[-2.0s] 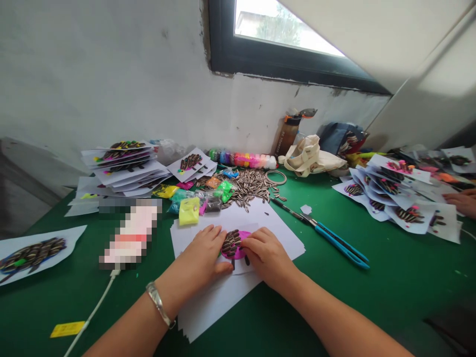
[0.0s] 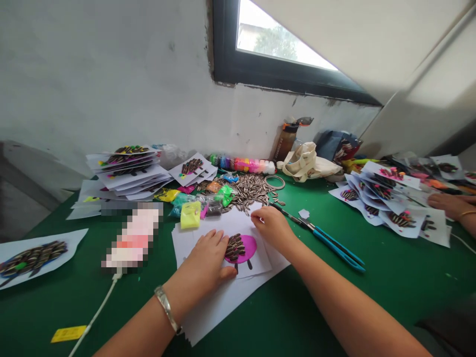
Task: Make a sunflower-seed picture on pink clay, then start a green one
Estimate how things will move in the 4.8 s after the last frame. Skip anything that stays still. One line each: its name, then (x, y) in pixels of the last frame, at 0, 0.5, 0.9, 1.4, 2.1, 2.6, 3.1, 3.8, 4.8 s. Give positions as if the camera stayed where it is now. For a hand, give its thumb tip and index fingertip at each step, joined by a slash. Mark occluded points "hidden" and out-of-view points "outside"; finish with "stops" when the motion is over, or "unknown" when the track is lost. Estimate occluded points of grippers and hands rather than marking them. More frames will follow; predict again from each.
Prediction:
striped sunflower seed: hidden hidden (243, 205) (231, 236) (234, 237) (248, 256) (242, 256) stops
left hand: (232, 270)/(231, 242) (236, 271)/(231, 243) (235, 241)/(234, 239) (234, 240)/(240, 244) (235, 235)/(239, 240) (235, 264)/(237, 236) stops
right hand: (255, 219)/(252, 223) (245, 209)/(243, 210) (249, 212)/(241, 212) (236, 239)/(229, 241) (236, 242)/(230, 240) (254, 257)/(246, 258) (250, 257)/(240, 257) (244, 257)/(238, 259) (246, 256)/(242, 260)

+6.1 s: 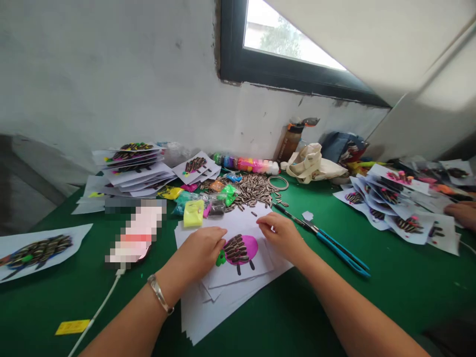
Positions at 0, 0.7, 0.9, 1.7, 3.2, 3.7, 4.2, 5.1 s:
striped sunflower seed: hidden hidden hidden (249, 233) (242, 236) stops
left hand: (224, 239)/(229, 233) (225, 243)/(226, 248) (225, 243)/(224, 250) (225, 243)/(226, 249) (240, 255)/(237, 246) stops
right hand: (261, 225)/(255, 226) (257, 215)/(251, 217) (258, 215)/(253, 217) (255, 234)/(246, 234) (247, 233)/(243, 237) stops

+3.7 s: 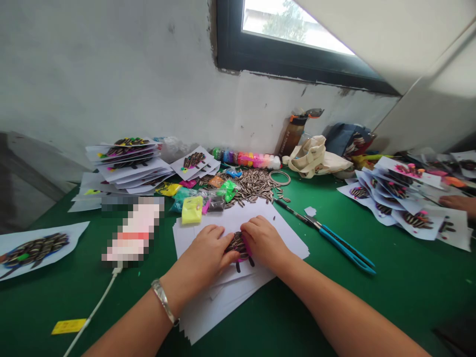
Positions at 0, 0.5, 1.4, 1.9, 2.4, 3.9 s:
right hand: (244, 231)/(242, 237) (248, 232)/(245, 235) (247, 230)/(244, 234) (246, 230)/(236, 230) (252, 219)/(244, 217) (253, 233)/(246, 236)

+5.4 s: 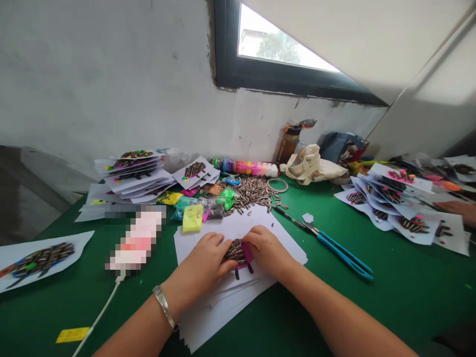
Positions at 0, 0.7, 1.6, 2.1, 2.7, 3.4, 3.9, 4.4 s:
right hand: (248, 241)/(242, 246) (250, 241)/(248, 247) (248, 243)/(246, 249) (242, 211)/(239, 216) (249, 214)/(244, 216) (252, 246)/(245, 247) (249, 247)/(244, 249) (247, 247)/(243, 253)

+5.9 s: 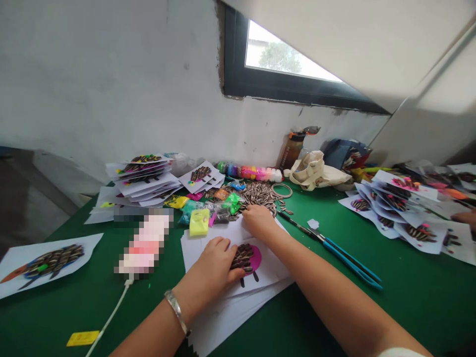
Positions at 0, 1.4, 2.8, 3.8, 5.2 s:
striped sunflower seed: hidden hidden hidden (258, 217) (254, 260)
right hand: (247, 219)/(245, 221) (261, 259)/(252, 263) (259, 255)/(256, 262) (263, 219)/(257, 222) (258, 257)/(252, 263)

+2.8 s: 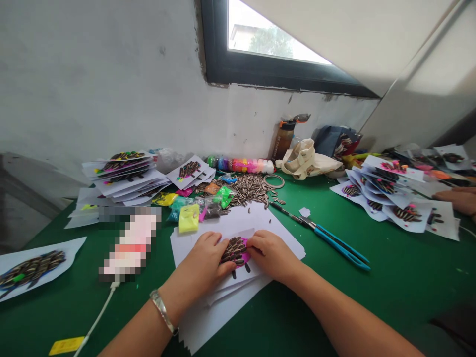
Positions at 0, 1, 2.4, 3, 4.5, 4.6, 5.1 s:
striped sunflower seed: hidden (249, 210) (245, 253) (243, 255) hidden hidden hidden
right hand: (250, 248)/(248, 254) (254, 212)/(248, 215) (249, 250)/(243, 256) (248, 253)/(247, 260) (265, 207)/(260, 209) (263, 203)/(258, 206) (260, 205)/(254, 206)

